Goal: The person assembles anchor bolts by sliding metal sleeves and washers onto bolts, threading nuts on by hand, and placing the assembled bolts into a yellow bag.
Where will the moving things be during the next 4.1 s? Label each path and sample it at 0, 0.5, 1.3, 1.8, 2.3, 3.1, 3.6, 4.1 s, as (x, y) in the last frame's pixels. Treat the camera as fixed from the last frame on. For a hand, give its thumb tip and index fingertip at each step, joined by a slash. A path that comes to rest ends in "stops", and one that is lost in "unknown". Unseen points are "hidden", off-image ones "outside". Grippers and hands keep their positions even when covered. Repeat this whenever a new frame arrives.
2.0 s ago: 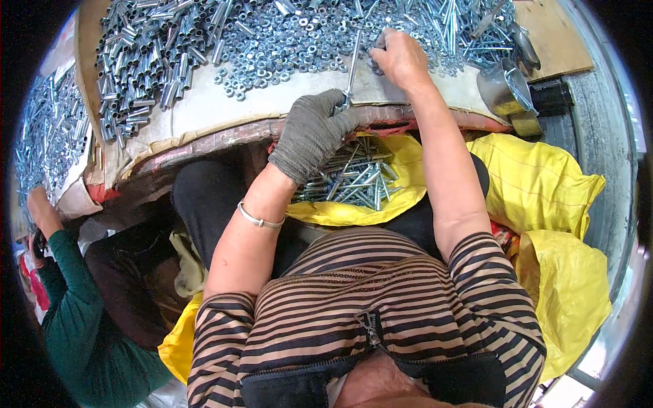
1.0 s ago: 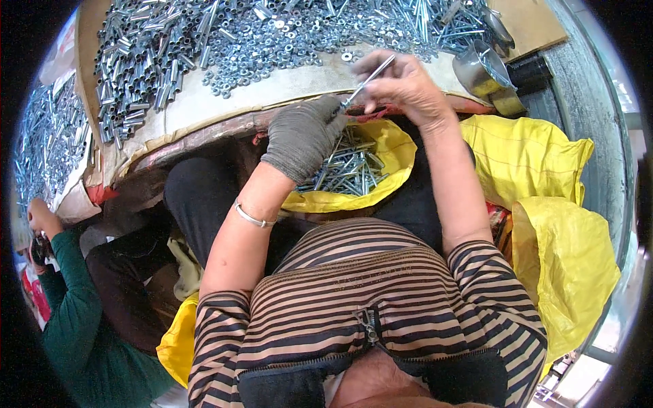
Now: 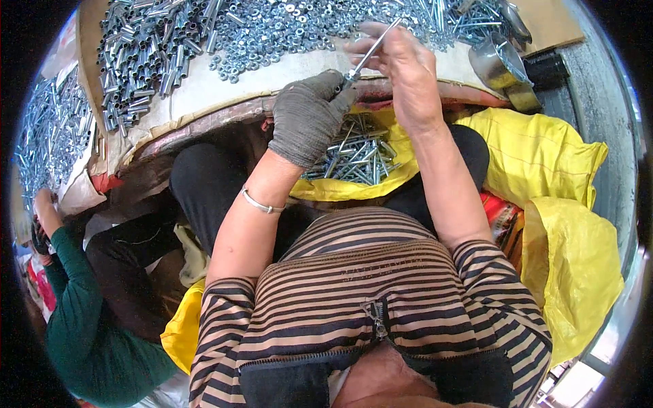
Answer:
long steel anchor bolt: (371, 52) (394, 71) hidden hidden hidden hidden hidden hidden
long steel anchor bolt: hidden hidden hidden (426, 56) (358, 72) (380, 100) (309, 71) (328, 62)
short metal sleeve: hidden hidden (325, 91) (313, 72) (298, 78) (330, 102) (340, 104) (349, 105)
left hand: (355, 94)/(341, 94) (375, 109)/(364, 103) (328, 66)/(336, 76) (301, 54)/(321, 54) (292, 60)/(319, 54) (339, 76)/(356, 91) (321, 69)/(335, 65) (351, 77)/(355, 89)
right hand: (392, 33)/(372, 42) (374, 74)/(387, 92) (423, 25)/(428, 26) (433, 41)/(429, 43) (389, 86)/(385, 89) (416, 107)/(411, 110) (294, 80)/(308, 42) (406, 36)/(403, 31)

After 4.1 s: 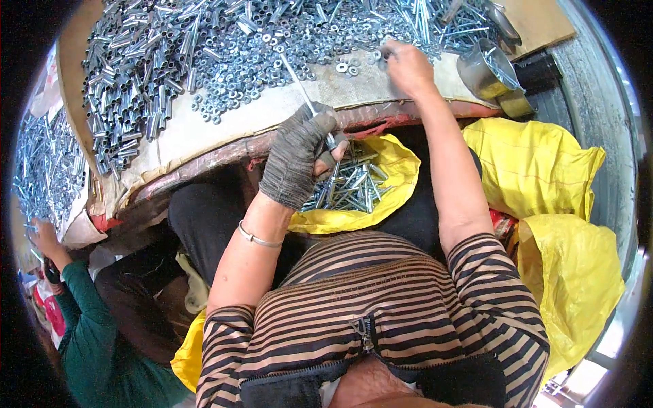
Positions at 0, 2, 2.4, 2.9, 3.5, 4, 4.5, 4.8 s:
long steel anchor bolt: (305, 97) (349, 102) (337, 94) (357, 102) (379, 101) (376, 100) (373, 99) (379, 102)
short metal sleeve: (331, 141) (343, 159) hidden hidden hidden hidden hidden hidden
small steel nut: hidden hidden hidden (367, 65) (355, 125) (351, 122) (346, 119) (353, 127)
flat steel washer: hidden (353, 55) (337, 120) (346, 135) hidden hidden hidden hidden
left hand: (330, 111)/(336, 122) (360, 139)/(356, 152) (349, 124)/(341, 133) (354, 142)/(349, 136) (356, 139)/(347, 129) (282, 88)/(278, 93) (347, 135)/(339, 127) (345, 139)/(342, 125)
right hand: (390, 50)/(386, 45) (371, 54)/(362, 47) (349, 64)/(352, 56) (374, 61)/(367, 58) (374, 115)/(357, 101) (363, 100)/(321, 74) (367, 76)/(351, 79) (360, 96)/(371, 116)

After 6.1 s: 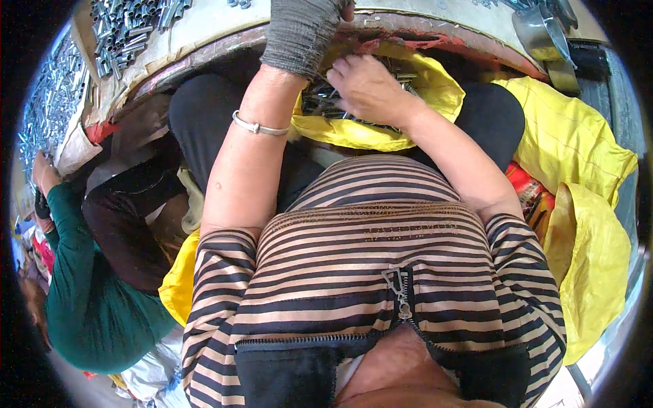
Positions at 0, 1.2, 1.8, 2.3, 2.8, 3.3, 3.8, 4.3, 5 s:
long steel anchor bolt: hidden hidden hidden hidden outside outside outside (384, 14) outside
short metal sleeve: hidden (245, 10) (348, 2) outside outside outside outside outside (366, 22)
left hand: outside outside (368, 6)/(373, 5) (367, 0)/(376, 1) outside outside outside outside outside/(373, 11)
right hand: (341, 101)/(338, 80) (388, 88)/(390, 76) outside outside outside outside outside (407, 32)/(411, 37) outside

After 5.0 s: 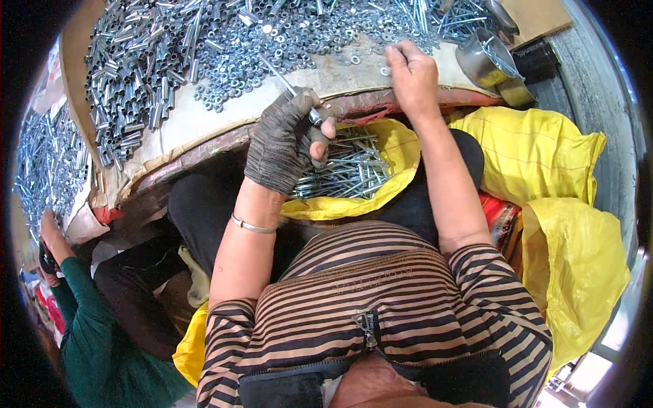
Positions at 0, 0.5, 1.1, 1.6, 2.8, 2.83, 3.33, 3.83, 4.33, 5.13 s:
long steel anchor bolt: (288, 86) (322, 84) (337, 84) (359, 89) (352, 93) (356, 95) (354, 88) (380, 88) (342, 69) (391, 105)
short metal sleeve: (314, 116) (333, 133) hidden hidden hidden hidden hidden hidden hidden hidden
small steel nut: hidden hidden hidden (381, 64) (371, 55) (378, 56) (363, 71) (348, 86) (334, 101) hidden
left hand: (306, 94)/(319, 103) (343, 110)/(342, 123) (343, 121)/(340, 126) (340, 127)/(331, 116) (351, 137)/(347, 137) (352, 138)/(348, 140) (351, 128)/(342, 123) (366, 141)/(356, 133) (346, 122)/(337, 127) (379, 135)/(370, 123)
right hand: (385, 50)/(387, 54) (376, 47)/(379, 44) (378, 43)/(379, 39) (388, 60)/(375, 55) (380, 56)/(373, 51) (383, 57)/(375, 52) (383, 84)/(385, 52) (353, 108)/(330, 102) (408, 77)/(368, 75) (383, 101)/(378, 117)

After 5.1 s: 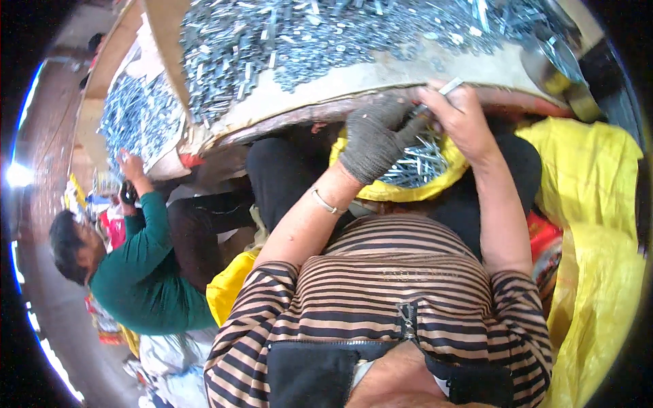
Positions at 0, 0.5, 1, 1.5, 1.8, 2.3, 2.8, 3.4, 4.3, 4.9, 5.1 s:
handful of metal sleeves: hidden hidden hidden (288, 45) hidden hidden hidden hidden (325, 82) (330, 77) (328, 88)
left hand: (424, 126)/(418, 114) (282, 63)/(277, 67) (288, 41)/(279, 48) (284, 26)/(290, 30) (320, 20)/(305, 24) (324, 23)/(310, 23) (307, 20)/(303, 15) (326, 23)/(316, 21) (312, 62)/(326, 61) (320, 64)/(336, 56) (316, 65)/(327, 63)
right hand: (424, 93)/(424, 108) (421, 100)/(421, 100) (431, 91)/(430, 95) (434, 89)/(434, 94) (433, 92)/(435, 94) (430, 94)/(435, 94) (424, 93)/(431, 93) (433, 90)/(436, 88) (356, 4)/(372, 8) (422, 36)/(426, 37) (401, 71)/(409, 68)

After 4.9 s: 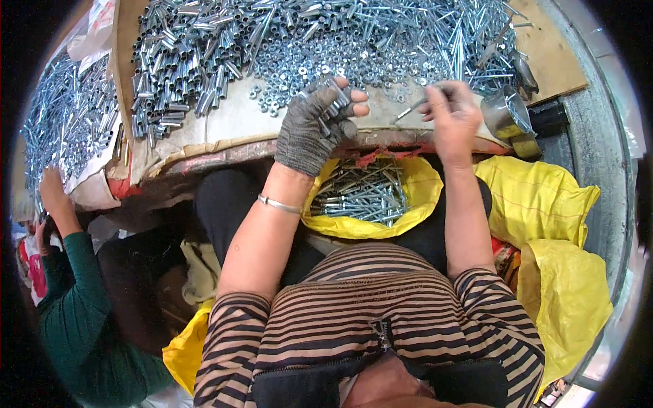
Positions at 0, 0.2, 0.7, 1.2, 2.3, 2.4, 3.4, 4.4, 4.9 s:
long steel anchor bolt: (411, 109) (408, 107) (378, 147) (388, 130) (380, 128) (381, 124) (367, 97) (399, 128) (376, 88)
handful of metal sleeves: (333, 107) (328, 118) (335, 129) (351, 140) (377, 166) (376, 164) (362, 142) (352, 126) (348, 118)
flat steel washer: hidden hidden hidden hidden hidden hidden hidden (428, 115) (365, 118)
left hand: (329, 90)/(341, 85) (324, 90)/(331, 91) (333, 94)/(344, 97) (369, 117)/(376, 104) (394, 146)/(394, 150) (396, 148)/(395, 152) (380, 127)/(377, 133) (368, 148)/(368, 138) (372, 127)/(366, 129)
right hand: (432, 87)/(433, 88) (398, 113)/(404, 112) (397, 168)/(393, 164) (405, 148)/(399, 152) (409, 100)/(405, 96) (424, 93)/(418, 93) (426, 104)/(430, 102) (435, 109)/(427, 107) (395, 80)/(401, 76)

